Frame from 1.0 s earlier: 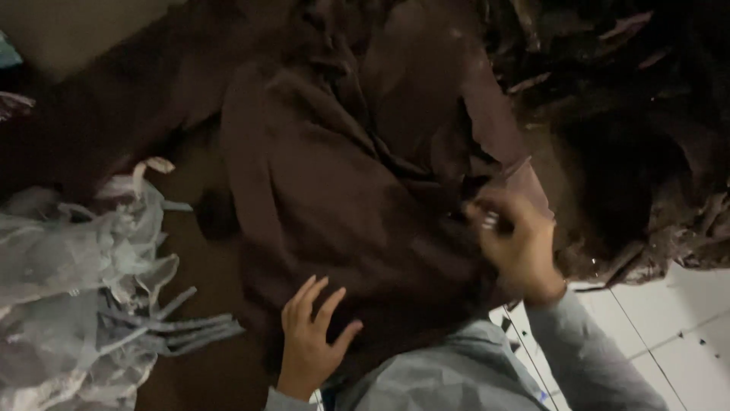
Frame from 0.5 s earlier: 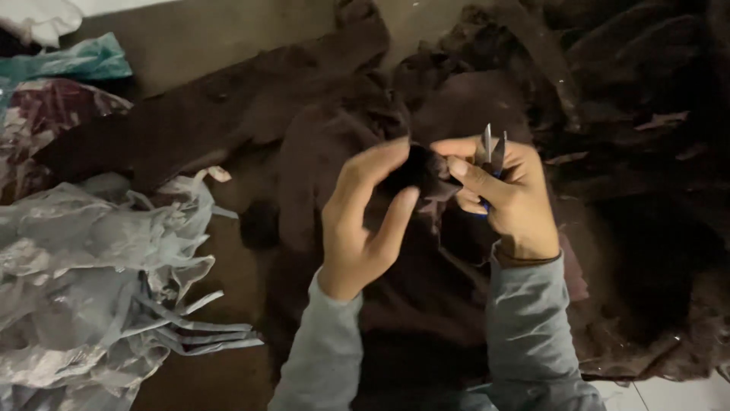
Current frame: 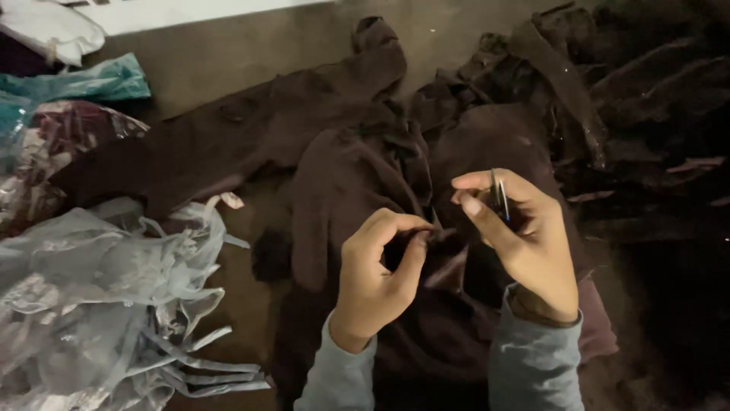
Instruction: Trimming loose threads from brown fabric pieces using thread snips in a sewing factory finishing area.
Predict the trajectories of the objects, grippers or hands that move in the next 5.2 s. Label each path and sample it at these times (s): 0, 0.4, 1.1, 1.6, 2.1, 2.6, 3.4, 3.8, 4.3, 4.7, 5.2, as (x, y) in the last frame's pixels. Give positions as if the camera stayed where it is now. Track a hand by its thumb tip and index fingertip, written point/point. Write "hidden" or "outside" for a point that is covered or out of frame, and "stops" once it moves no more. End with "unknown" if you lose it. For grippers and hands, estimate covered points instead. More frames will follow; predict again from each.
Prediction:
thread snips: (502, 201) (490, 243) (484, 222) (493, 214) (619, 183) (631, 182) (534, 223) (476, 230) (433, 214) (450, 198) (545, 184)
dark brown garment: (411, 245) (413, 242) (413, 239) (415, 239) (424, 236) (422, 232) (407, 233) (404, 229) (397, 228) (403, 227) (425, 240)
left hand: (427, 235)/(432, 232) (416, 226)/(419, 227) (428, 238)/(420, 240) (427, 239)/(420, 240) (465, 330)/(427, 294) (420, 221)/(420, 230) (375, 219)/(365, 194) (404, 241)/(398, 235) (393, 204)/(389, 196) (388, 222)/(360, 160) (360, 213)/(357, 211)
right hand: (466, 200)/(455, 192) (432, 242)/(427, 224) (431, 231)/(430, 205) (444, 220)/(440, 217) (593, 150)/(594, 161) (611, 141)/(603, 139) (495, 218)/(485, 194) (446, 237)/(443, 211) (402, 230)/(411, 229) (427, 188)/(427, 191) (525, 173)/(512, 173)

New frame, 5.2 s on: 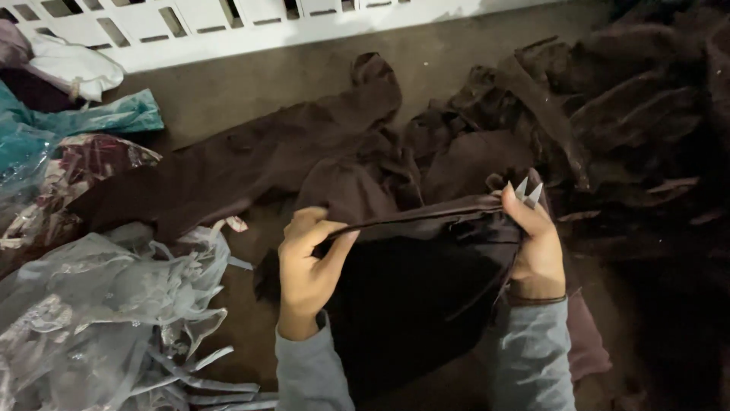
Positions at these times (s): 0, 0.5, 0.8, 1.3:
thread snips: (526, 203) (489, 217) (472, 221) (492, 219)
dark brown garment: (416, 257) (424, 260) (424, 263) (431, 266)
left hand: (355, 233)/(351, 230) (427, 255)/(417, 231) (424, 256)/(418, 256) (439, 274)/(433, 262)
right hand: (507, 193)/(496, 194) (465, 209)/(455, 211) (448, 210)/(453, 230) (464, 205)/(474, 239)

